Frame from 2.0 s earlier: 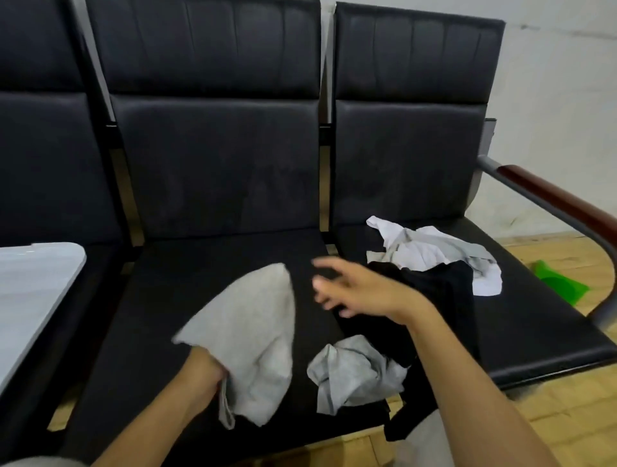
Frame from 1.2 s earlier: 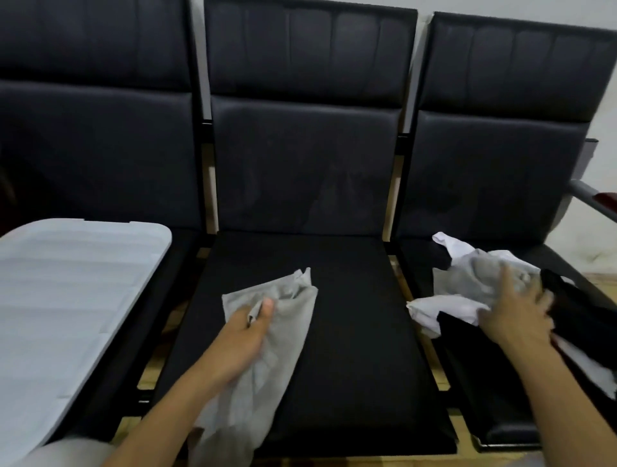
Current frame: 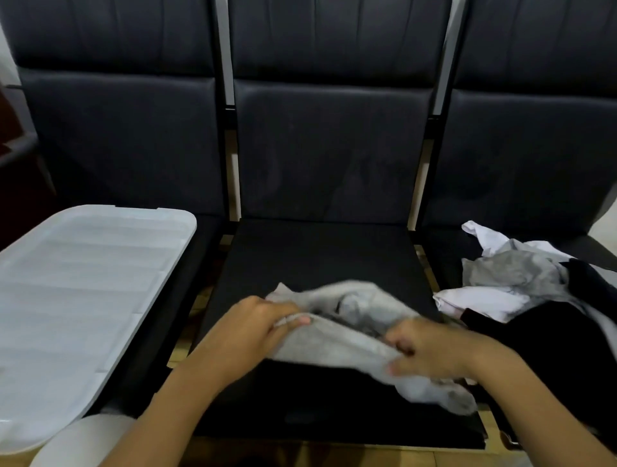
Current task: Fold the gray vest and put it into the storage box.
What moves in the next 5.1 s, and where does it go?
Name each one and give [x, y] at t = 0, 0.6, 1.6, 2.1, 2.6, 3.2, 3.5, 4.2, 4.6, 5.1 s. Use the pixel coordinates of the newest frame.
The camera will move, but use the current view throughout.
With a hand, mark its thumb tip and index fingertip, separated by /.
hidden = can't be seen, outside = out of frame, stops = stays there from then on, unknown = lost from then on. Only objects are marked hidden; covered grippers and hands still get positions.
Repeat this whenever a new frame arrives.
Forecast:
gray vest: [352, 337] [326, 374] [349, 337] [355, 355] [375, 336] [355, 399] [343, 248] [296, 327] [315, 306] [360, 306]
left hand: [310, 317]/[302, 325] [302, 322]/[303, 344] [267, 286]/[254, 307] [311, 315]/[315, 277] [310, 341]/[308, 347] [216, 448]/[224, 427] [168, 220]/[179, 197] [226, 359]/[227, 331] [332, 311]/[339, 311] [432, 264]/[413, 241]
right hand: [389, 367]/[396, 361] [299, 417]/[282, 391] [502, 260]/[492, 257] [373, 340]/[360, 270] [403, 239]/[406, 245] [470, 360]/[464, 367] [509, 186]/[489, 171] [424, 349]/[425, 352] [408, 292]/[418, 295] [473, 256]/[482, 254]

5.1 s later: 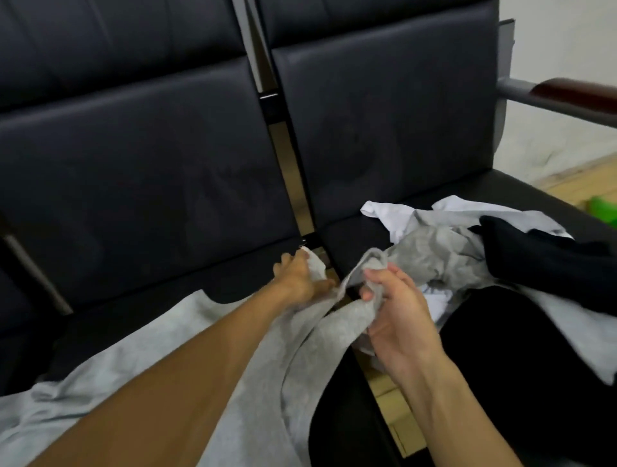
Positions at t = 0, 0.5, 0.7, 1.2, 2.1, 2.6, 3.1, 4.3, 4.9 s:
gray vest: [246, 395] [280, 361] [251, 375] [145, 432] [54, 448] hidden hidden outside outside
left hand: [333, 282]/[306, 257] [323, 250]/[316, 243] [298, 231]/[302, 209] [130, 330]/[166, 305] outside unknown
right hand: [357, 273]/[371, 262] [411, 304]/[402, 306] [373, 295]/[373, 287] [293, 449]/[287, 378] [268, 237]/[239, 235] unknown

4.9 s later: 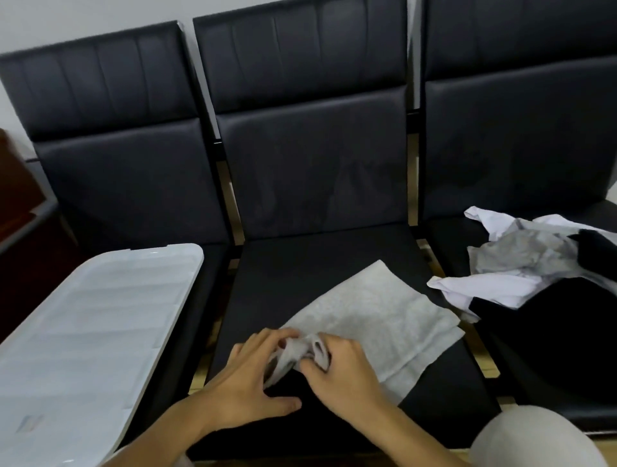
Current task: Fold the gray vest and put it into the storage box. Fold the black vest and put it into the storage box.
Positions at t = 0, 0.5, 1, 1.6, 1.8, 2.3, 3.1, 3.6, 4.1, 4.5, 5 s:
gray vest: [371, 327] [386, 329] [370, 332] outside outside outside hidden hidden hidden hidden hidden
black vest: [598, 255] [598, 255] [598, 255] [598, 255] [598, 255] [598, 255] [598, 255] outside [567, 234] [385, 272] [313, 334]
left hand: [295, 397]/[301, 349] [371, 263]/[351, 238] [361, 294]/[354, 288] outside outside outside [374, 340]/[377, 345] [410, 320]/[408, 327] [394, 296]/[389, 268] [324, 281]/[329, 267] [314, 262]/[298, 278]
right hand: [301, 354]/[309, 368] [450, 307]/[455, 293] [405, 323]/[412, 324] outside outside outside [404, 308]/[413, 317] [615, 280]/outside outside/[603, 198] [450, 186]/[473, 230] [326, 298]/[312, 282]

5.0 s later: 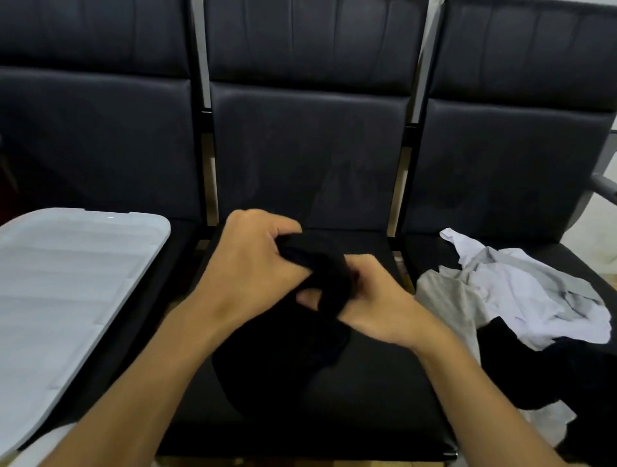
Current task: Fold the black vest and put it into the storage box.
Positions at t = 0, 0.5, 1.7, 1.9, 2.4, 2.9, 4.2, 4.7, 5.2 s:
black vest: [284, 332] [302, 289] [274, 346] [274, 340] [260, 322] [290, 348] [298, 274] [276, 358] [254, 272]
left hand: [306, 258]/[287, 273] [259, 221]/[258, 226] [260, 225]/[273, 232] [266, 241]/[274, 244] [209, 208]/[226, 213] [311, 251]/[293, 226] [184, 234]/[198, 206] [137, 306]/[140, 293] [73, 273]/[115, 260]
right hand: [308, 298]/[297, 279] [374, 212]/[381, 248] [230, 300]/[242, 233] [264, 253]/[239, 253] [370, 210]/[311, 271] [319, 234]/[301, 209] [450, 215]/[435, 196] [374, 288]/[385, 304] [391, 249]/[364, 232]

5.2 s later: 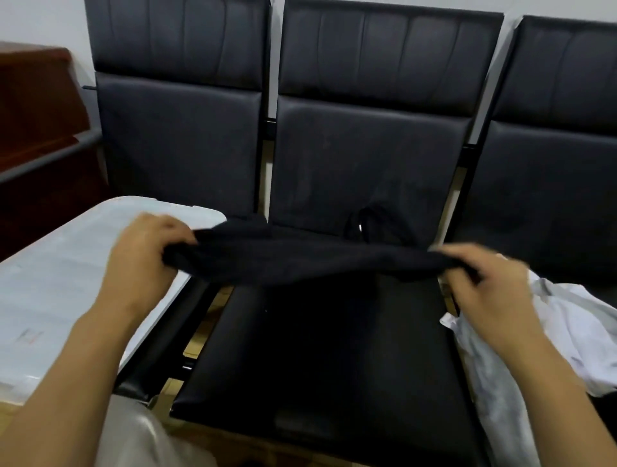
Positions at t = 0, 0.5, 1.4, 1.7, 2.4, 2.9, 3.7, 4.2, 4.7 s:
black vest: [313, 270] [318, 333] [390, 315] [378, 323] [410, 312] [424, 324] [422, 337] [397, 301] [394, 317]
left hand: [164, 251]/[196, 245] [277, 315]/[284, 309] [476, 270]/[473, 269] [423, 299]/[426, 280] [447, 251]/[458, 243] [478, 272]/[466, 278] [484, 301]/[480, 302] [460, 215]/[469, 214] [464, 265]/[462, 261]
right hand: [446, 265]/[422, 246] [393, 340]/[402, 327] [446, 320]/[439, 305] [442, 308]/[447, 319] [519, 330]/[503, 306] [520, 319]/[519, 308] [523, 320]/[514, 324] [525, 338]/[517, 320] [523, 318]/[520, 305]

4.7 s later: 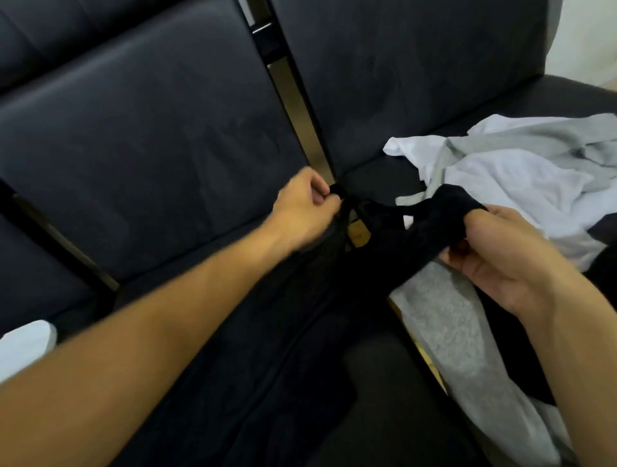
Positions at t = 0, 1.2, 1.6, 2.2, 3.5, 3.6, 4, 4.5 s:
black vest: [280, 342] [296, 342] [307, 328] [322, 309] [219, 381] [219, 381] [235, 381] outside
left hand: [339, 197]/[332, 194] [268, 239]/[271, 239] [255, 222]/[267, 223] [365, 173]/[363, 173] [174, 282]/[202, 280] [221, 271]/[260, 244] [270, 257]/[281, 258] outside
right hand: [439, 227]/[421, 217] [477, 235]/[460, 216] [501, 241]/[481, 217] [498, 223]/[484, 228] [333, 378]/[343, 320] [347, 404]/[354, 317] [349, 334]/[357, 342] [297, 155]/[208, 116]

